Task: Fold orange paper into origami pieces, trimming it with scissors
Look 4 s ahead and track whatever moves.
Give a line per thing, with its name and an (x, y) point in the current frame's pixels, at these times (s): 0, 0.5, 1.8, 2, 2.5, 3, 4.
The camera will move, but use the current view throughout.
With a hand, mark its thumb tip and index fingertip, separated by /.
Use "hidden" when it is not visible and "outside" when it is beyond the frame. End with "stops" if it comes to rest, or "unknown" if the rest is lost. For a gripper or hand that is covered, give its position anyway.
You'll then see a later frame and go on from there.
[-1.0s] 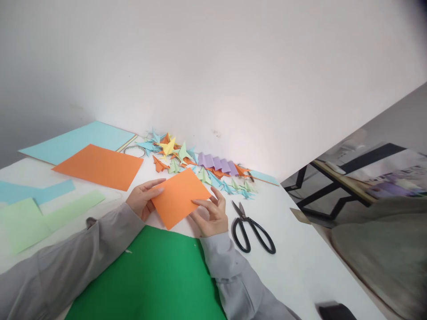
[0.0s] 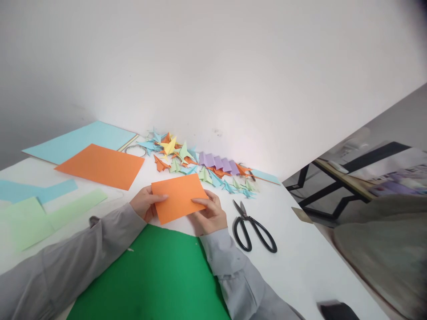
small orange origami paper: (179, 196) (185, 195) (178, 198) (180, 199) (189, 191) (193, 190) (190, 200)
left hand: (172, 196)/(173, 185) (175, 196)/(177, 196) (166, 186)/(170, 176) (169, 189)/(171, 177) (174, 201)/(177, 180) (175, 206)/(173, 197) (171, 193)/(164, 192)
right hand: (189, 208)/(193, 201) (201, 197)/(204, 199) (184, 217)/(191, 193) (184, 217)/(186, 203) (198, 200)/(195, 204) (195, 202)/(196, 200) (209, 196)/(208, 194)

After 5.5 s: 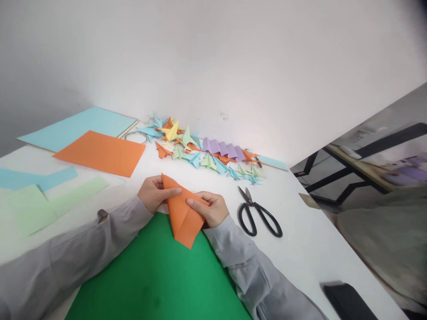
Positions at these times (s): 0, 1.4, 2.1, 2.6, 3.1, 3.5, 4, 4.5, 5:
small orange origami paper: (185, 214) (186, 220) (194, 214) (192, 206) stops
left hand: (185, 191)/(178, 185) (181, 179)/(176, 186) (177, 209)/(184, 205) (179, 210)/(187, 206) (178, 211)/(188, 206) (178, 210)/(187, 205) (176, 212)/(180, 201) stops
right hand: (187, 200)/(189, 202) (190, 198)/(189, 204) (191, 197)/(190, 196) (200, 207)/(194, 200) (199, 211)/(192, 199) stops

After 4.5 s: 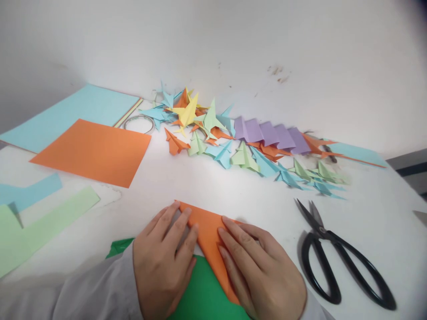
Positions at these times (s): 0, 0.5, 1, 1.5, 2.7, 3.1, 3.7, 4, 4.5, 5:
left hand: (191, 250)/(199, 228) (191, 249)/(198, 228) (191, 251)/(198, 228) (191, 250)/(199, 227) (192, 252)/(197, 225) (194, 255)/(197, 222) (194, 254)/(196, 219) stops
right hand: (229, 250)/(215, 232) (227, 249)/(214, 233) (228, 249)/(215, 234) (230, 250)/(213, 241) (231, 247)/(216, 236) (230, 246)/(216, 236) (230, 247)/(215, 236) (229, 248)/(217, 236) (229, 247)/(217, 236) (227, 245)/(222, 234)

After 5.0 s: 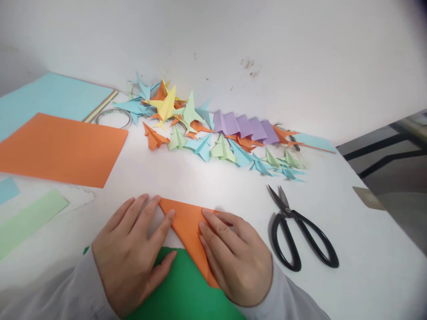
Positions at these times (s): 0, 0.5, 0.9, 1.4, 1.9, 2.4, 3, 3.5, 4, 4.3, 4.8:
left hand: (171, 244)/(174, 213) (171, 244)/(175, 213) (170, 243)/(174, 213) (172, 247)/(167, 207) (169, 250)/(168, 209) (164, 267)/(174, 225) (160, 239)/(161, 206) (159, 258)/(172, 225) (168, 273)/(178, 230) (171, 297)/(184, 245) (175, 308)/(193, 267)
right hand: (206, 235)/(201, 226) (206, 234)/(202, 224) (207, 234)/(201, 224) (205, 233)/(199, 225) (203, 233)/(197, 230) (202, 232)/(198, 230) (202, 232)/(197, 228) (203, 233)/(197, 228) (200, 231)/(197, 226) stops

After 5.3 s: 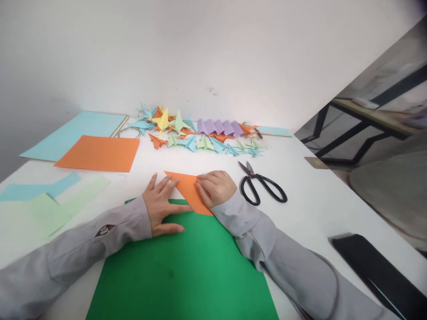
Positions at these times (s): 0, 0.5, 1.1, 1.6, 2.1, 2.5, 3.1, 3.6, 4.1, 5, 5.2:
small orange origami paper: (191, 190) (188, 187) (187, 185) (190, 179) (189, 179) (187, 186) (187, 193) (190, 180) (190, 185) (191, 182) (191, 181)
left hand: (183, 231)/(191, 208) (181, 236)/(189, 207) (183, 215)/(180, 187) (193, 188)/(181, 173) (193, 181)/(180, 164) (178, 162)/(180, 166) (180, 163)/(179, 160) (182, 169)/(179, 157) (182, 170)/(179, 157) (180, 180)/(181, 175) (182, 183)/(182, 181)
right hand: (199, 184)/(197, 185) (188, 203)/(184, 197) (181, 209)/(180, 194) (177, 201)/(175, 188) (174, 206)/(177, 189) (175, 186)/(179, 171) (170, 178)/(177, 167) (170, 197)/(178, 189) (170, 218)/(178, 208) stops

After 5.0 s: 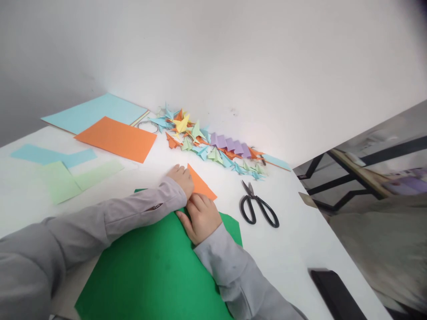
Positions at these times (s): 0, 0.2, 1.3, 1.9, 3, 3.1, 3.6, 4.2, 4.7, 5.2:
small orange origami paper: (199, 186) (200, 185) (199, 187) (200, 187) (201, 184) (201, 183) (201, 175) (190, 176) stops
left hand: (190, 181)/(190, 177) (191, 184)/(189, 183) (190, 174)/(189, 164) (186, 192)/(192, 186) (187, 174)/(186, 171) (188, 174)/(187, 169) (188, 195)/(182, 190) (201, 218)/(203, 203) (202, 222)/(201, 206) (200, 222)/(204, 204)
right hand: (177, 212)/(182, 203) (177, 213)/(182, 205) (170, 216)/(180, 201) (184, 209)/(185, 203) (182, 208)/(186, 198) (182, 206)/(186, 195) (198, 193)/(198, 185) (200, 196)/(198, 188) (198, 179)/(197, 175) (205, 168)/(198, 166)

